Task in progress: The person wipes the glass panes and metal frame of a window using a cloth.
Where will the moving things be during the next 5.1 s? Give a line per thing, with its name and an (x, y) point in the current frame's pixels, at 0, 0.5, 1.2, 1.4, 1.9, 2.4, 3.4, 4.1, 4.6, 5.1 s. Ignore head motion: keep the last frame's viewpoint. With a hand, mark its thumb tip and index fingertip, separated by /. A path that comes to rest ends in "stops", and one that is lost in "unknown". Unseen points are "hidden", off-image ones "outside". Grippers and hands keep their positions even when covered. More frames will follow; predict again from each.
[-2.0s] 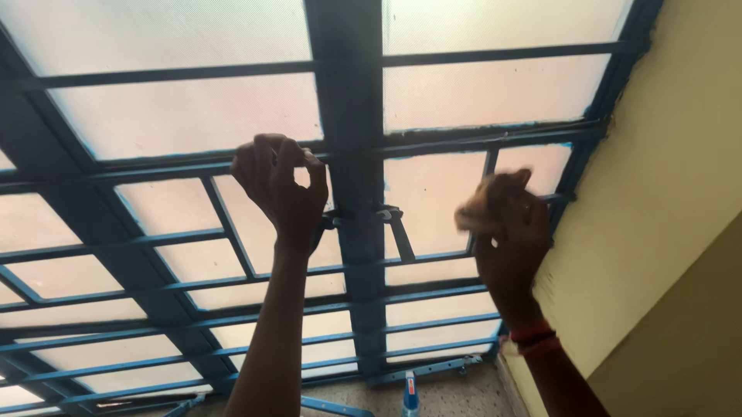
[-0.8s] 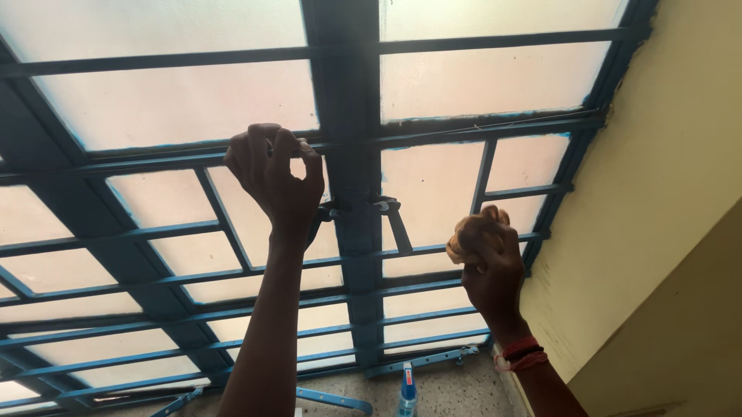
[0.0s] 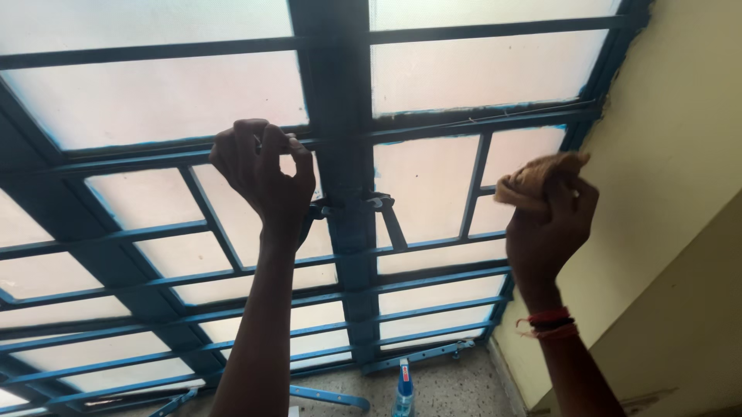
crumpled tan cloth: (538, 181) (512, 224) (518, 226) (484, 234) (509, 180) (517, 104) (591, 74) (562, 64) (499, 78) (466, 98)
left hand: (290, 139)/(283, 147) (291, 139)/(285, 147) (291, 140)/(286, 148) (289, 139)/(283, 148) (290, 138)/(282, 146) (285, 138)/(281, 148) (291, 139)/(286, 140) (294, 139)/(287, 141) (289, 133)/(286, 139) (465, 153)/(454, 80)
right hand: (517, 184)/(548, 167) (512, 236)/(527, 208) (506, 241)/(522, 226) (471, 252)/(487, 230) (502, 191)/(513, 172) (502, 114)/(524, 88) (568, 85)/(583, 62) (559, 57)/(579, 49) (485, 82)/(495, 76) (482, 108)/(475, 68)

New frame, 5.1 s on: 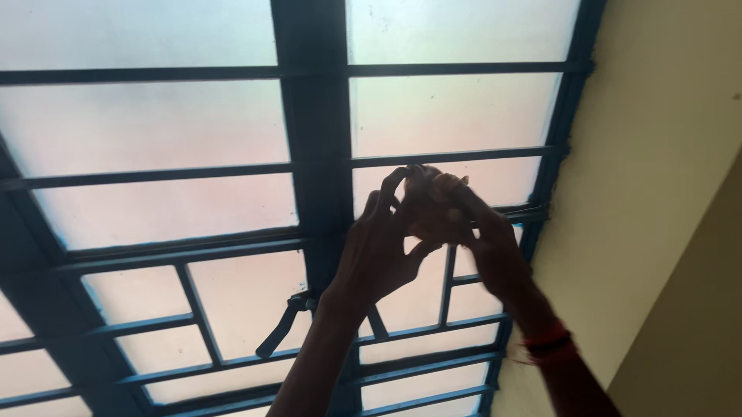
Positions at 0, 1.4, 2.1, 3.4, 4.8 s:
crumpled tan cloth: (436, 203) (427, 173) (516, 183) (428, 199) (492, 181)
left hand: (438, 247)/(425, 188) (427, 187)/(404, 164) (505, 185)/(503, 170) (416, 197)/(405, 191) (471, 193)/(467, 180)
right hand: (449, 212)/(441, 180) (512, 227)/(514, 204) (512, 231)/(517, 202) (512, 234)/(515, 204) (509, 237)/(513, 207)

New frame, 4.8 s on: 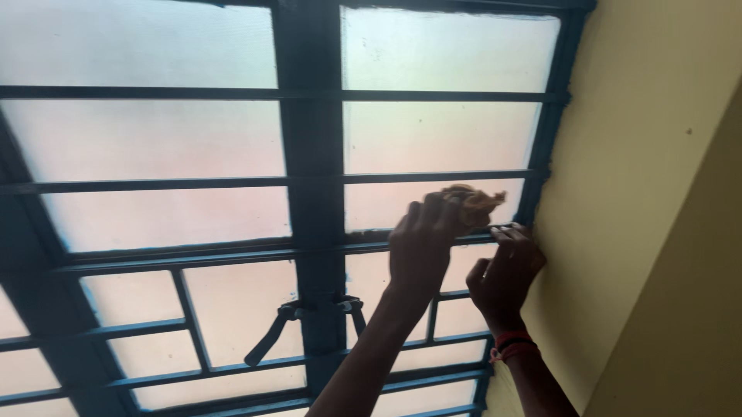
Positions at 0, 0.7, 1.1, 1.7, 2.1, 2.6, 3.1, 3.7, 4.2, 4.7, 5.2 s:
crumpled tan cloth: (471, 206) (343, 201) (348, 213) (254, 209) (263, 224) (231, 212) (280, 220) (151, 222) (183, 233) (136, 232) (81, 229)
left hand: (452, 217)/(448, 205) (351, 217)/(326, 190) (354, 222)/(333, 202) (262, 219)/(223, 213) (274, 242)/(241, 230) (244, 223)/(203, 214) (294, 230)/(267, 215) (178, 237)/(131, 230) (184, 251)/(151, 228) (151, 245)/(106, 221) (97, 241)/(47, 228)
right hand: (491, 259)/(494, 230) (490, 260)/(493, 233) (490, 262)/(493, 231) (494, 263)/(496, 233) (492, 263)/(494, 233) (490, 263)/(492, 232) (493, 259)/(496, 231) (484, 252)/(498, 228) (249, 208)/(231, 190) (227, 196)/(229, 192) (232, 199)/(223, 191)

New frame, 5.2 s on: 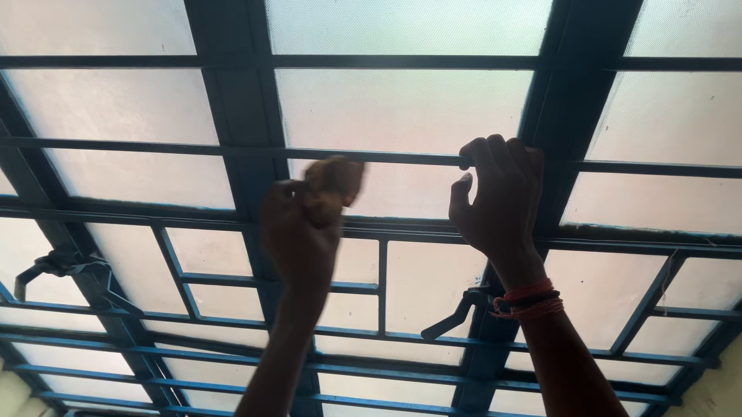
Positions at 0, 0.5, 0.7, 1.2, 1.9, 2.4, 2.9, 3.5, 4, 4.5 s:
crumpled tan cloth: (332, 188) (396, 200) (353, 192) (272, 185) (368, 191) (365, 182) (461, 186) (458, 137) (615, 161) (496, 137)
left hand: (339, 200)/(311, 184) (391, 225)/(371, 197) (346, 215)/(330, 186) (284, 200)/(246, 183) (359, 201)/(340, 180) (378, 206)/(343, 184) (470, 195)/(442, 170) (453, 160)/(419, 140) (608, 194)/(586, 147) (496, 162)/(461, 142)
right hand: (469, 173)/(467, 164) (469, 172)/(469, 165) (470, 172)/(469, 165) (477, 172)/(474, 167) (473, 176)/(471, 168) (476, 174)/(474, 165) (574, 148)/(595, 130) (607, 182)/(611, 167) (601, 178)/(620, 168) (609, 185)/(613, 168)

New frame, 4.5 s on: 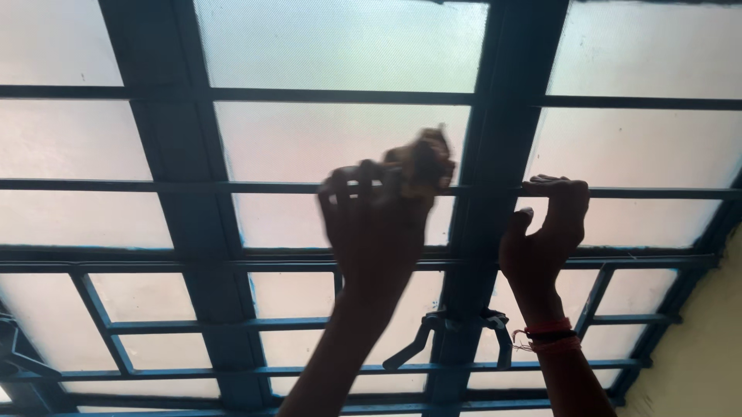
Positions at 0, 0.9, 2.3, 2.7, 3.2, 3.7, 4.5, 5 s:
crumpled tan cloth: (421, 164) (292, 166) (244, 174) (240, 168) (281, 175) (242, 173) (312, 191) (206, 185)
left hand: (424, 188)/(388, 170) (305, 194)/(262, 171) (262, 195)/(219, 184) (248, 192)/(207, 180) (289, 196)/(247, 182) (253, 193)/(206, 177) (302, 210)/(272, 182) (220, 201)/(166, 177)
right hand: (527, 203)/(528, 188) (528, 207)/(525, 193) (520, 202)/(513, 195) (348, 160)/(349, 175) (440, 174)/(431, 191) (425, 174)/(426, 196) (430, 176)/(431, 193) (433, 181)/(433, 196)

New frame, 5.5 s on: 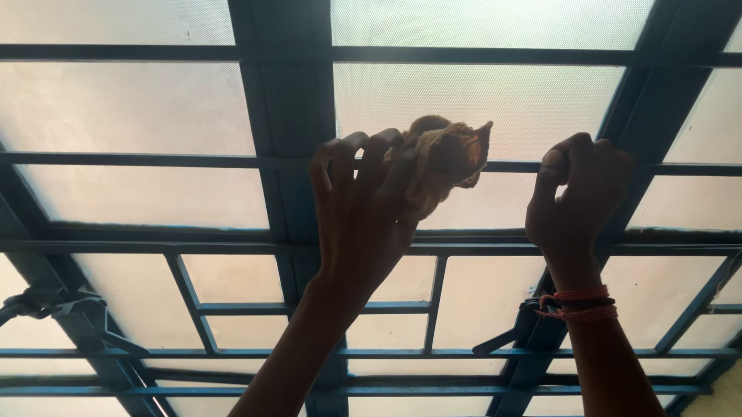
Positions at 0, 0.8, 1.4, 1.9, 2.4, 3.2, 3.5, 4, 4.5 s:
crumpled tan cloth: (444, 162) (334, 159) (253, 154) (378, 162) (275, 158) (298, 154) (199, 149) (184, 150) (305, 162)
left hand: (426, 187)/(406, 150) (331, 187)/(305, 148) (261, 170)/(219, 146) (369, 184)/(336, 162) (265, 174)/(226, 151) (297, 172)/(258, 150) (208, 167)/(160, 139) (202, 175)/(155, 149) (295, 181)/(259, 151)
right hand: (558, 152)/(551, 171) (547, 148)/(542, 171) (494, 155)/(487, 160) (498, 159)/(489, 164) (495, 158)/(487, 165) (459, 154)/(451, 161) (448, 149)/(443, 160) (489, 157)/(473, 158) (496, 163)/(481, 160)

